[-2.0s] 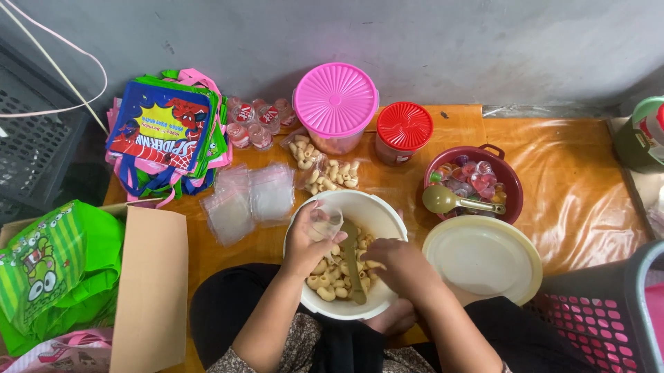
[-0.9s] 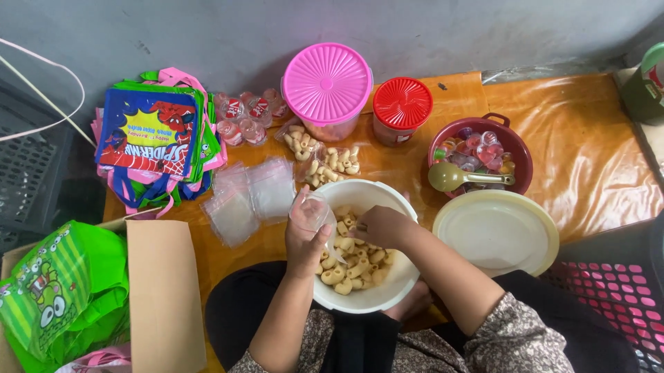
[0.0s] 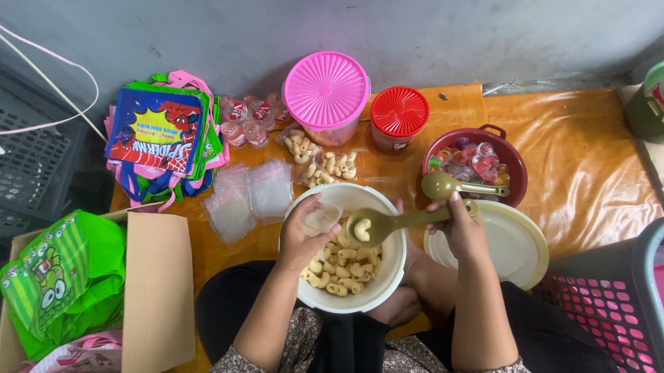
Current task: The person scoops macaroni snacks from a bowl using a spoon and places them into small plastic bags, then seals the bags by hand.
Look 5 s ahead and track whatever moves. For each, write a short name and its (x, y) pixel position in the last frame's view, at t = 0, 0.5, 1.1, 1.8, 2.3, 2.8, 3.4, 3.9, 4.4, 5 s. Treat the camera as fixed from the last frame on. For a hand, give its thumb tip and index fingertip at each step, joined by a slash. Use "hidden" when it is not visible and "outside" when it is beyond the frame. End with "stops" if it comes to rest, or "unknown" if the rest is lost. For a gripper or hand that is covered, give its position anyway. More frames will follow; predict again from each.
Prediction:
olive green plastic spoon: (399, 222) (397, 209) (400, 223) (402, 233) (399, 218) (354, 247) (389, 259) (398, 223) (411, 203) (387, 231)
left hand: (340, 231)/(318, 195) (344, 235)/(321, 196) (337, 226)/(313, 191) (334, 223)/(312, 191) (338, 227)/(311, 190) (341, 228)/(313, 192) (338, 226)/(311, 191) (340, 227)/(312, 192) (343, 234)/(316, 196) (328, 218)/(317, 196)
right hand: (457, 193)/(432, 205) (422, 234)/(412, 223) (348, 248)/(363, 255) (435, 201)/(421, 218) (426, 205)/(420, 206) (347, 252)/(360, 257) (408, 229)/(403, 241) (438, 207)/(425, 213) (458, 213)/(438, 213) (342, 237)/(346, 235)

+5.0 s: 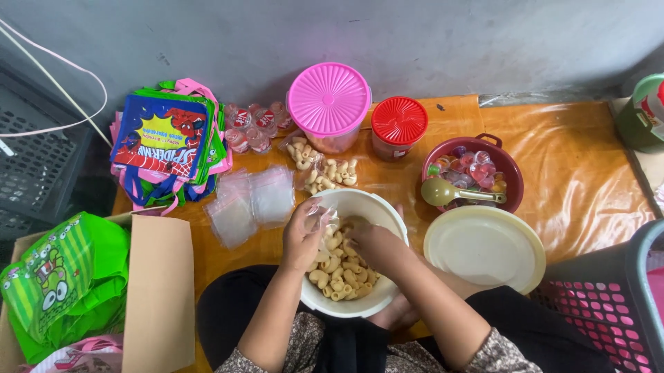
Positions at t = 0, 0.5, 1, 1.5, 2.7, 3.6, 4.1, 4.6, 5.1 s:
olive green plastic spoon: (388, 231) (371, 251) (402, 234) (403, 220) (364, 259) (398, 233) (408, 220) (382, 211) (358, 246)
small clear plastic bag: (322, 225) (318, 221) (313, 215) (319, 218) (320, 217) (318, 218) (321, 220) (324, 224) (322, 231)
left hand: (330, 220)/(319, 198) (329, 218)/(315, 194) (330, 221)/(309, 193) (338, 228)/(315, 194) (338, 224)/(313, 197) (335, 224)/(311, 195) (340, 233)/(318, 200) (342, 236)/(324, 203) (317, 223)/(312, 196)
right hand: (344, 237)/(347, 236) (357, 255)/(364, 270) (440, 204)/(422, 218) (463, 197)/(436, 208) (353, 269)/(363, 276) (438, 203)/(423, 218) (463, 198)/(443, 211) (396, 233)/(393, 224) (348, 250)/(357, 257)

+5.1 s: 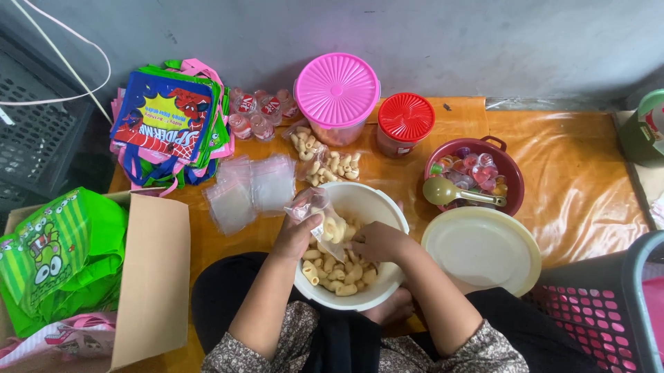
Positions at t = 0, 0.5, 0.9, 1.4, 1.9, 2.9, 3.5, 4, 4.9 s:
olive green plastic spoon: (359, 239) (387, 256) (397, 237) (412, 221) (395, 207) (372, 256) (398, 227) (397, 229) (397, 204)
left hand: (321, 213)/(318, 187) (324, 212)/(315, 187) (326, 212)/(317, 187) (341, 224)/(324, 191) (348, 236)/(332, 199) (331, 210)/(322, 195) (328, 209)/(315, 191) (332, 212)/(318, 192) (347, 235)/(328, 197)
right hand: (349, 243)/(357, 251) (406, 227)/(399, 241) (430, 208)/(418, 222) (463, 200)/(444, 211) (431, 241)/(418, 231) (364, 249)/(363, 259) (438, 201)/(424, 213) (437, 200)/(425, 212) (420, 227)/(412, 220)

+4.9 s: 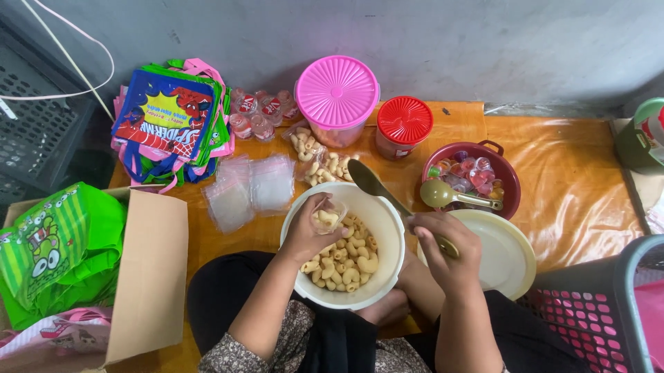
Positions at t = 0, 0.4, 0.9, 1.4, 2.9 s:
olive green plastic spoon: (395, 203) (385, 231) (375, 259) (393, 229) (391, 228)
left hand: (346, 234)/(328, 197) (324, 203)/(325, 194) (323, 203)/(319, 197) (325, 207)/(317, 194) (330, 214)/(317, 194)
right hand: (417, 226)/(409, 219) (351, 244)/(359, 252) (382, 238)/(378, 247) (433, 208)/(419, 217) (434, 204)/(420, 214)

